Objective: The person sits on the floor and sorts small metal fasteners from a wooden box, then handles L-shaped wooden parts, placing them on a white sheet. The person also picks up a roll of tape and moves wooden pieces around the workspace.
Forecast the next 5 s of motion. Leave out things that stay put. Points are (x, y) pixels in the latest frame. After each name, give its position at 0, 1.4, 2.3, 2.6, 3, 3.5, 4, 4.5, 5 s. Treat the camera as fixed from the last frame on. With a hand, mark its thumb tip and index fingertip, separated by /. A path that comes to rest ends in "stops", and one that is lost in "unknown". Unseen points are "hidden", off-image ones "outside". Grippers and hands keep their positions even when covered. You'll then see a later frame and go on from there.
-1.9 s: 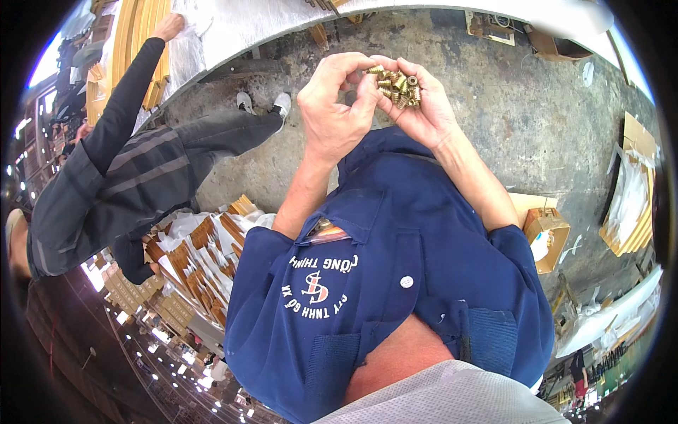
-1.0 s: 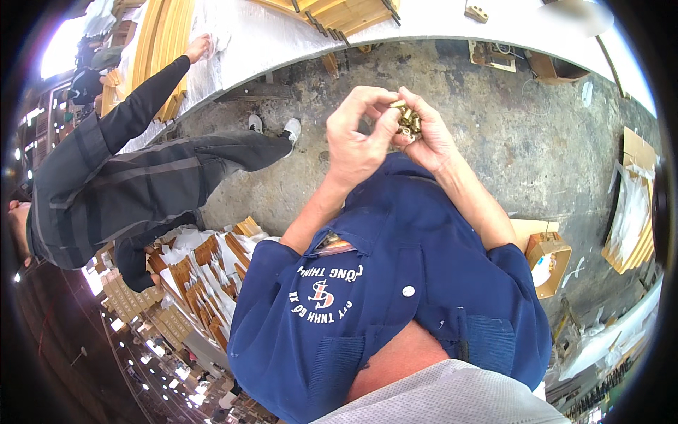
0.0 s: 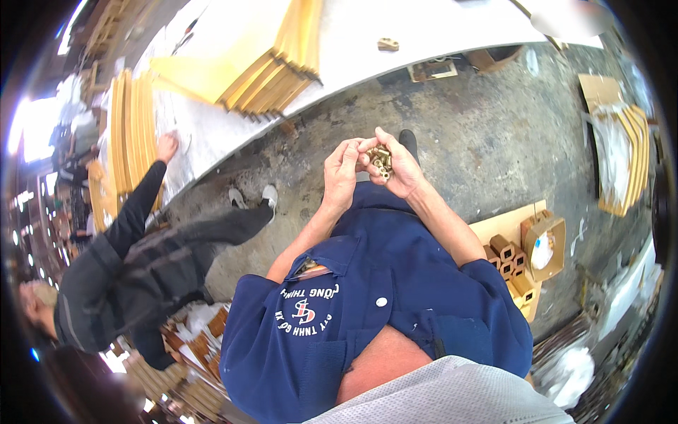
handful of brass threaded inserts: (380, 161) (543, 128) (524, 153) (534, 147) (548, 138) (564, 128) (540, 130) (518, 128) (517, 138)
clear plastic bag: hidden hidden hidden hidden (495, 44) (537, 107) (526, 99) (501, 100) (510, 109)
left hand: (354, 144)/(367, 143) (487, 121)/(483, 127) (489, 51)/(488, 48) (473, 49)/(475, 47) (500, 40)/(498, 37) (532, 104)/(539, 96) (526, 118)/(534, 108) (515, 125)/(524, 115) (520, 129)/(524, 122)
right hand: (381, 130)/(365, 150) (543, 112)/(539, 117) (522, 145)/(517, 151) (516, 123)/(512, 125) (529, 134)/(526, 137) (562, 119)/(558, 119) (539, 119)/(533, 118) (516, 116)/(511, 113) (515, 127)/(510, 125)

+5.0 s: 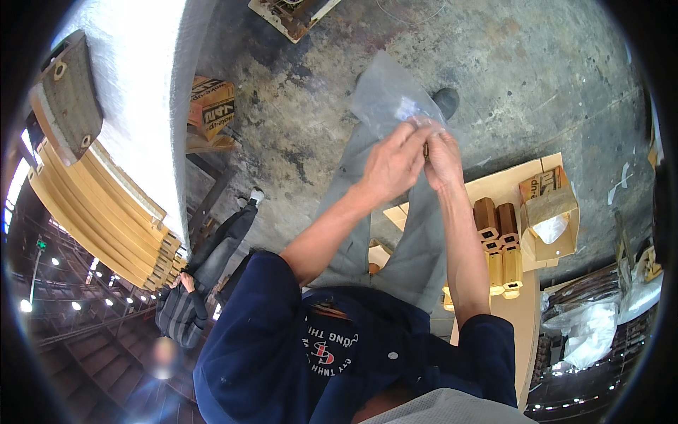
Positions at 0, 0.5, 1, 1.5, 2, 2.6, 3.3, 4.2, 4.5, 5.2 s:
handful of brass threaded inserts: (426, 153) (426, 161) (404, 165) (351, 118) (407, 49) (376, 62) (372, 56) (358, 59) (358, 72) (394, 83)
clear plastic bag: (394, 98) (406, 115) (410, 120) (316, 72) (301, 31) stops
wooden box of metal bits on a white board: (295, 14) (295, 14) (295, 14) (295, 14) (295, 14) (295, 14) (295, 14) outside outside (335, 25)
roll of pale tape: outside outside outside outside outside outside outside outside outside (342, 32)
left hand: (416, 154)/(428, 130) (420, 157)/(431, 138) (377, 133)/(382, 113) (306, 77)/(309, 63) outside outside outside (315, 3)/outside outside (354, 41)/(356, 33)
right hand: (423, 125)/(414, 119) (421, 137)/(414, 135) (396, 141)/(387, 137) (336, 102)/(330, 109) (398, 28)/(386, 32) (368, 49)/(358, 58) (358, 44)/(348, 52) (355, 45)/(346, 56) (358, 57)/(351, 70) (393, 62)/(386, 75)

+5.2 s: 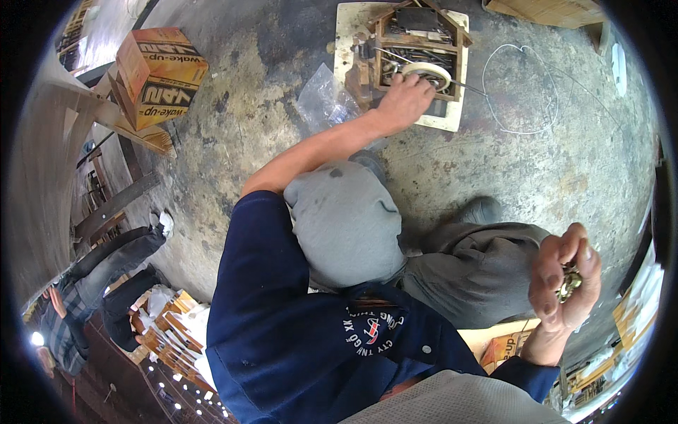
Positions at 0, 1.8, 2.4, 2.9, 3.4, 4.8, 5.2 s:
handful of brass threaded inserts: (569, 283) (576, 210) (498, 142) (508, 125) (514, 121) (518, 126) (513, 129)
clear plastic bag: (326, 103) (326, 103) (326, 103) (303, 94) (296, 82) stops
roll of pale tape: (426, 77) (423, 151) stops
right hand: (590, 239)/(564, 255) (584, 157)/(568, 160) (500, 118)/(491, 126) (518, 105)/(505, 110) (521, 100)/(510, 105) (509, 115)/(509, 113) (490, 122)/(499, 116)

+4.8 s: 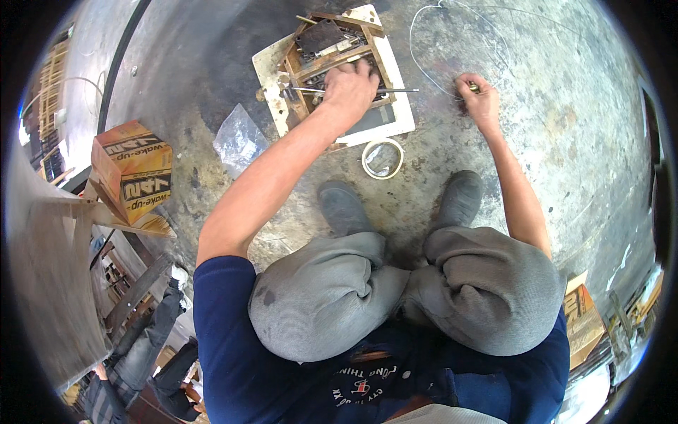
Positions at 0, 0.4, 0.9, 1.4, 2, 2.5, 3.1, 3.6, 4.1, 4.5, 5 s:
handful of brass threaded inserts: (472, 88) (466, 93) (458, 100) stops
long L-shaped wrench with metal bits: (350, 90) (350, 90) (358, 90) (286, 78) (290, 183) (291, 195) (308, 204) stops
dark flat rectangular plate: (318, 38) (318, 38) (318, 38) (318, 38) (318, 38) (318, 38) (318, 38) (318, 38) (318, 38) (304, 42) (268, 43)
left hand: (360, 86)/(362, 75) (355, 84)/(357, 72) (353, 97)/(352, 80) (312, 90)/(306, 76) (305, 179)/(305, 176) (293, 187)/(292, 175) (289, 200)/(290, 186) (294, 143)/(295, 124) (328, 85)/(330, 73) (295, 51)/(291, 46) (259, 40)/(258, 36)
right hand: (458, 81)/(458, 79) (441, 98)/(448, 87) (456, 106)/(472, 83) (398, 83)/(395, 75) (471, 61)/(478, 45) (497, 88)/(508, 73) (487, 96)/(494, 80) (462, 84)/(467, 61) (382, 63)/(371, 44) (367, 59)/(357, 39) (331, 48)/(325, 39)

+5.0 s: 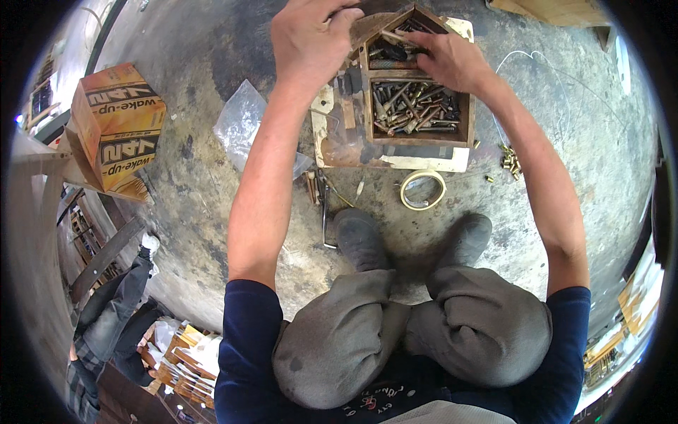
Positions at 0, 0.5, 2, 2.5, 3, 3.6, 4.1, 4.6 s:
dark flat rectangular plate: (366, 21) (421, 13) (440, 36) hidden hidden hidden hidden hidden
left hand: (353, 11)/(353, 4) (402, 7)/(402, 3) (436, 39)/(441, 37) (431, 25)/(421, 18) (421, 131)/(416, 102) (411, 104)/(410, 91) (394, 118)/(394, 112) (429, 107)/(427, 101)
right hand: (417, 53)/(411, 38) (423, 54)/(429, 38) (434, 113)/(436, 74) (472, 154)/(468, 139) (489, 133)/(486, 124) (518, 145)/(515, 137) stops

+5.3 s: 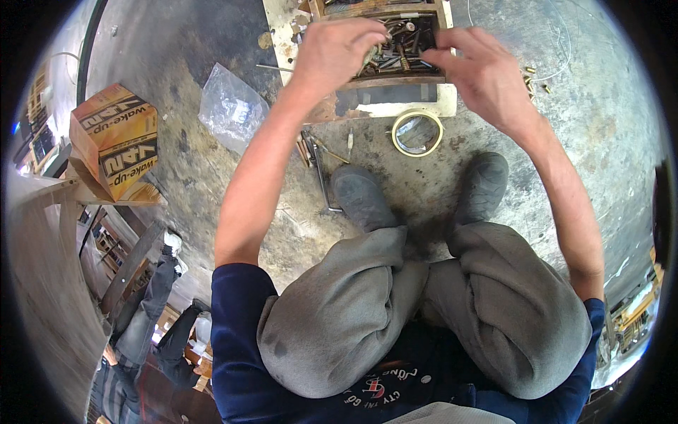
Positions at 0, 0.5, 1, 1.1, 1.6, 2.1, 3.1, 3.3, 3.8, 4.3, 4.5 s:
small round metal socket: hidden hidden hidden hidden hidden hidden (386, 57) (392, 57) (409, 109) (421, 111) (422, 111)
left hand: (382, 37)/(383, 28) (349, 67)/(356, 64) (342, 32)/(347, 24) (337, 43)/(339, 34) (345, 49)/(345, 43) (366, 60)/(374, 54) (378, 58)/(380, 49) (387, 59)/(403, 52) (386, 107)/(404, 89) (405, 119)/(414, 102) (409, 121)/(416, 103)
right hand: (451, 65)/(431, 55) (433, 59)/(421, 52) (422, 66)/(400, 57) (418, 67)/(399, 60) (420, 49)/(409, 41) (517, 71)/(511, 58) (502, 83)/(495, 68) (479, 93)/(468, 76) (427, 121)/(414, 97) (429, 116)/(414, 97) (429, 115)/(415, 97)

